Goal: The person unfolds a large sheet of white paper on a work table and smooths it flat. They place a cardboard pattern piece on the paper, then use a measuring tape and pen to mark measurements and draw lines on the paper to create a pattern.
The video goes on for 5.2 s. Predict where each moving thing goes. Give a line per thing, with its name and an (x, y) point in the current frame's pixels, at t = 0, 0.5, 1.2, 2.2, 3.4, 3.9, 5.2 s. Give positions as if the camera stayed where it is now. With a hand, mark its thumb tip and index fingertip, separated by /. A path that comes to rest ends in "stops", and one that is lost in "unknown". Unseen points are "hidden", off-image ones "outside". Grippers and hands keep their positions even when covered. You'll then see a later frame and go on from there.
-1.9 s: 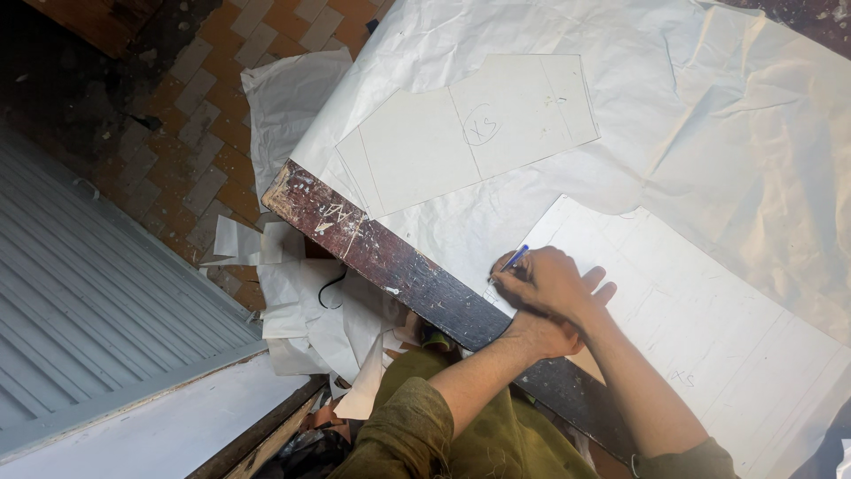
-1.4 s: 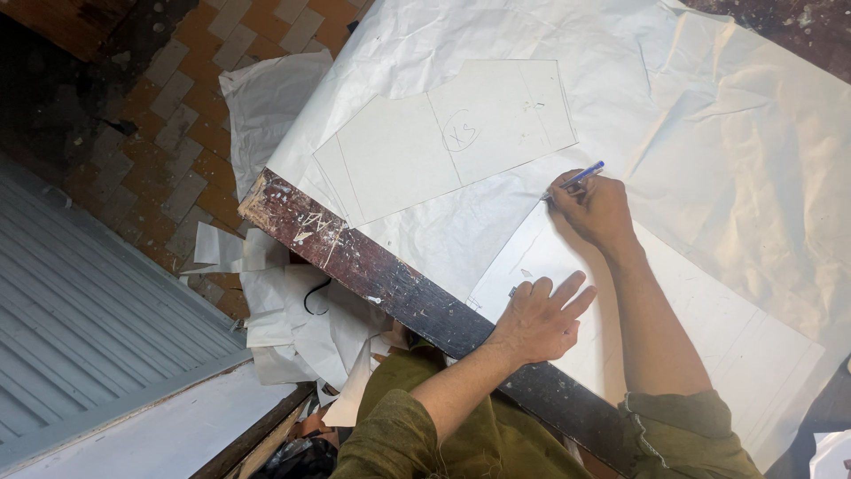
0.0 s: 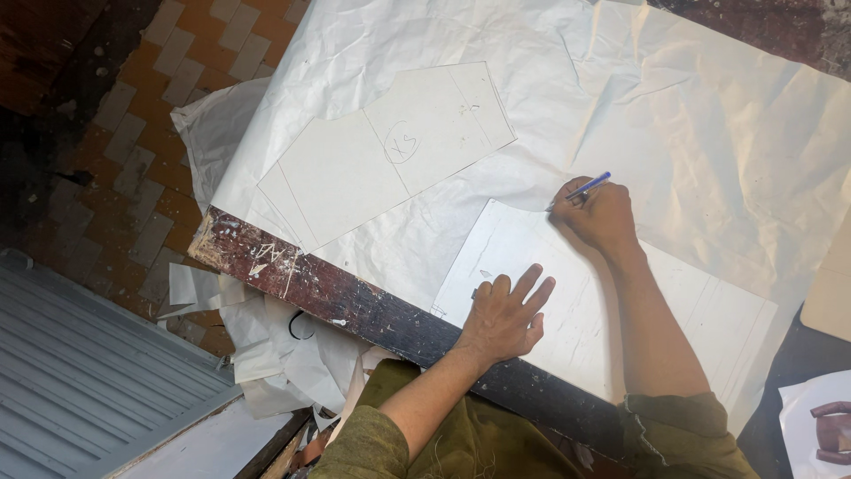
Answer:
blue ballpoint pen: (580, 190) (602, 184) (606, 211) (850, 343) (743, 395) stops
left hand: (532, 317)/(546, 279) (535, 318)/(546, 279) (535, 316)/(547, 279) (537, 315)/(555, 281) (471, 259)/(474, 223) stops
right hand: (561, 207)/(563, 205) (580, 196)/(582, 191) (587, 211)/(587, 201) (817, 331)/(822, 319) (698, 377)/(730, 367) stops

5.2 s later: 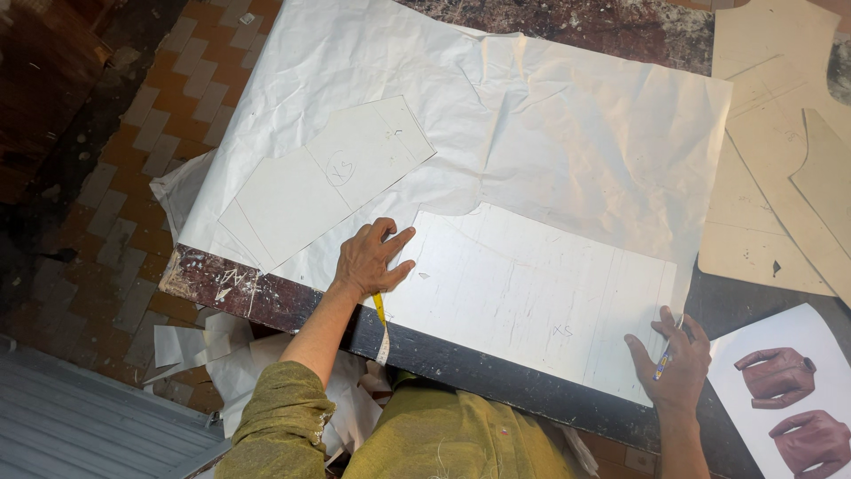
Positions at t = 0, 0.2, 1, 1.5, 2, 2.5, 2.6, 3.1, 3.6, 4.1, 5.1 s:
blue ballpoint pen: (668, 350) (668, 350) hidden hidden (661, 338) (543, 361) (527, 365) (469, 376) (449, 372) (438, 383) (443, 384)
white cardboard bodice pattern piece: (528, 298) (528, 298) (526, 293) (612, 252) (735, 237) stops
yellow measuring tape: (382, 318) (381, 318) (382, 323) (454, 342) (557, 370) (508, 314) (498, 315) (471, 285) (462, 285) (465, 291) (469, 296)
left hand: (412, 266)/(410, 233) (412, 266)/(410, 233) (412, 262)/(410, 229) (410, 315)/(407, 305) (542, 373)/(554, 370) (503, 293)/(507, 291) (493, 288)/(491, 293) (482, 211)/(483, 199) (471, 263)/(479, 219) (471, 271)/(485, 229) (475, 274)/(491, 233)
right hand: (629, 341)/(655, 329) (629, 340)/(654, 329) (608, 302)/(645, 264) (702, 271)/(740, 245) (656, 300)/(623, 309) (519, 330)/(510, 332) (505, 331)/(498, 332) (464, 351)/(471, 341) (447, 350)/(453, 347) (440, 364)/(447, 359) (448, 368)/(450, 369)

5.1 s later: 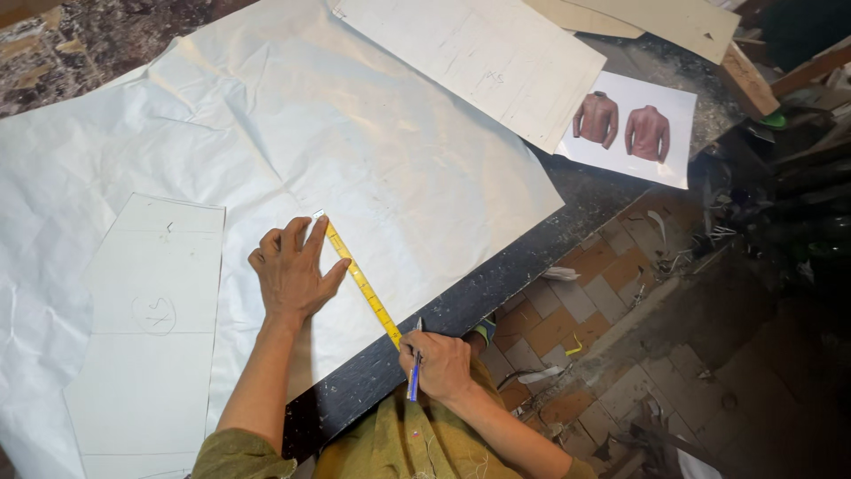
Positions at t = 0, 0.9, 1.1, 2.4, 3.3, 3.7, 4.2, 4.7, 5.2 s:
blue ballpoint pen: (415, 362) (417, 362) (416, 361) (342, 199) (341, 199) (339, 200) (340, 200) (393, 310) (479, 309)
yellow measuring tape: (363, 283) (357, 282) (356, 281) (358, 287) (358, 287) (358, 288) (358, 288) (349, 273) (421, 255)
left hand: (349, 264)/(325, 223) (343, 265)/(318, 223) (341, 263)/(316, 221) (345, 267)/(312, 224) (345, 267)/(313, 224) (345, 267)/(312, 224) (346, 268)/(313, 225) (343, 262)/(312, 219) (398, 235)/(368, 200)
right hand: (406, 348)/(409, 346) (402, 350)/(402, 339) (400, 347)/(401, 337) (321, 209)/(323, 207) (320, 206)/(320, 202) (319, 207)/(319, 202) (320, 208)/(320, 203) (370, 315)/(380, 292) (464, 302)/(472, 298)

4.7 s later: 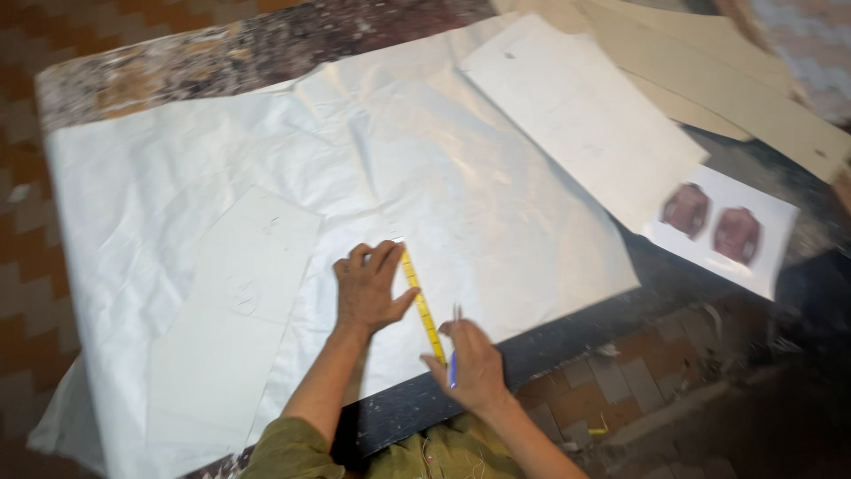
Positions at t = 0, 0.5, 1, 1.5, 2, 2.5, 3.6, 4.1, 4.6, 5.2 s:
blue ballpoint pen: (455, 351) (536, 373) (571, 361) (562, 359) (558, 362) (552, 355) (555, 362) stops
yellow measuring tape: (422, 305) (491, 304) (522, 289) (517, 288) (511, 282) (504, 276) (509, 277) stops
left hand: (417, 293)/(400, 247) (471, 279)/(452, 241) (508, 263)/(489, 223) (504, 262)/(488, 222) (499, 261)/(492, 229) (493, 253)/(481, 228) (512, 267)/(496, 225) (504, 263)/(494, 227) (508, 268)/(496, 229) (507, 268)/(486, 226)
right hand: (431, 349)/(446, 330) (523, 362)/(531, 360) (554, 356)/(563, 346) (544, 355)/(552, 342) (539, 354)/(539, 339) (536, 349)/(532, 333) (540, 353)/(543, 338) (540, 354)/(542, 341) (540, 358)/(540, 347) (543, 357)/(544, 348)

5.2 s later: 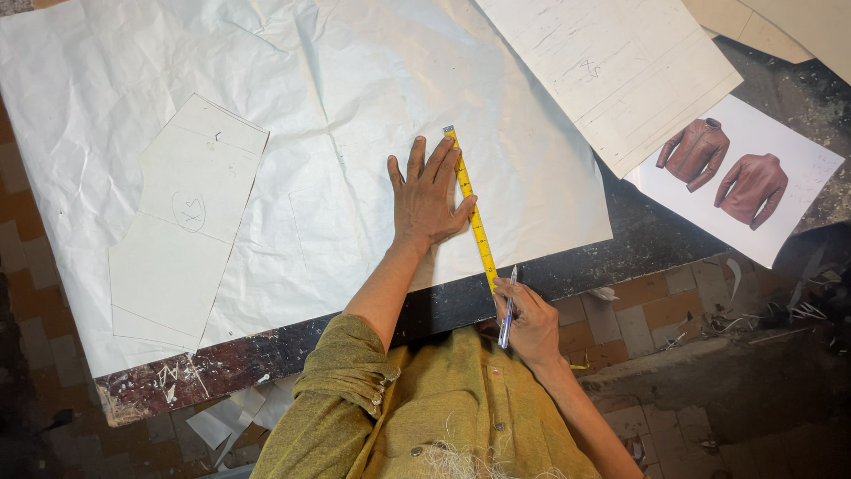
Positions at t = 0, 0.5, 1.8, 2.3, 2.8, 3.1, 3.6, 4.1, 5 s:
blue ballpoint pen: (509, 307) (509, 308) (508, 309) (506, 318) (517, 140) (482, 106) (482, 113) (485, 108) (586, 103)
white cardboard bodice pattern piece: (606, 49) (606, 49) (606, 49) (606, 49) (606, 49) (606, 49) (606, 49) (606, 49) (586, 12)
right hand: (495, 298)/(498, 289) (494, 298)/(496, 289) (497, 298)/(502, 287) (495, 311)/(499, 299) (490, 153)/(486, 151) (460, 115)/(463, 111) (460, 120)/(461, 117) (461, 116)/(462, 112) (567, 112)/(576, 82)

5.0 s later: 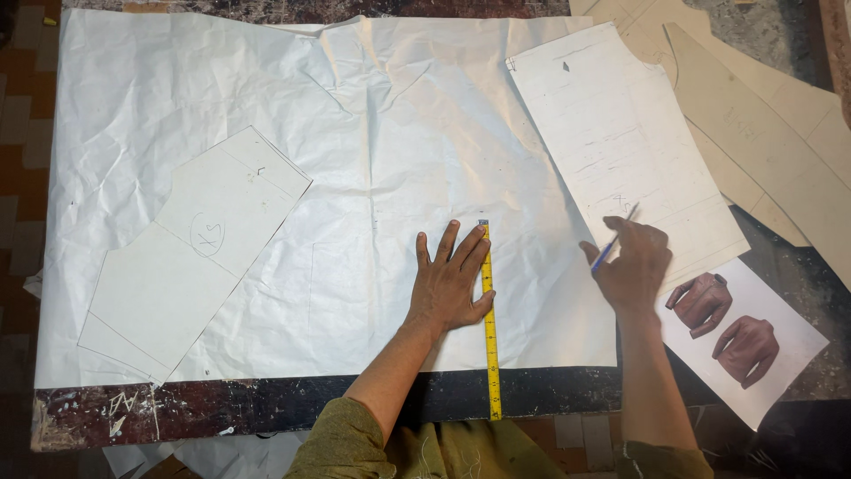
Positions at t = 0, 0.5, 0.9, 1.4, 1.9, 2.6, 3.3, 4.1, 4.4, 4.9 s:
blue ballpoint pen: (613, 239) (523, 217) (514, 221) (518, 358) (561, 404) (633, 416) (622, 427) (623, 428) (651, 425) (628, 216)
yellow measuring tape: (489, 321) (489, 321) (489, 321) (502, 325) (519, 330) (599, 314) (600, 311) (598, 311) (597, 318) (598, 321)
left hand: (487, 298)/(484, 243) (486, 297)/(481, 242) (488, 295)/(480, 241) (501, 295)/(493, 245) (529, 295)/(521, 243) (596, 283)/(590, 237) (594, 286)/(596, 242) (595, 289)/(592, 244) stops
right hand: (593, 241)/(608, 219) (506, 207)/(500, 211) (494, 209)/(490, 208) (496, 353)/(515, 336) (543, 399)/(560, 385) (603, 408)/(625, 398) (604, 413)/(611, 412) (602, 415)/(611, 414) (632, 394)/(633, 372) (611, 213)/(607, 216)

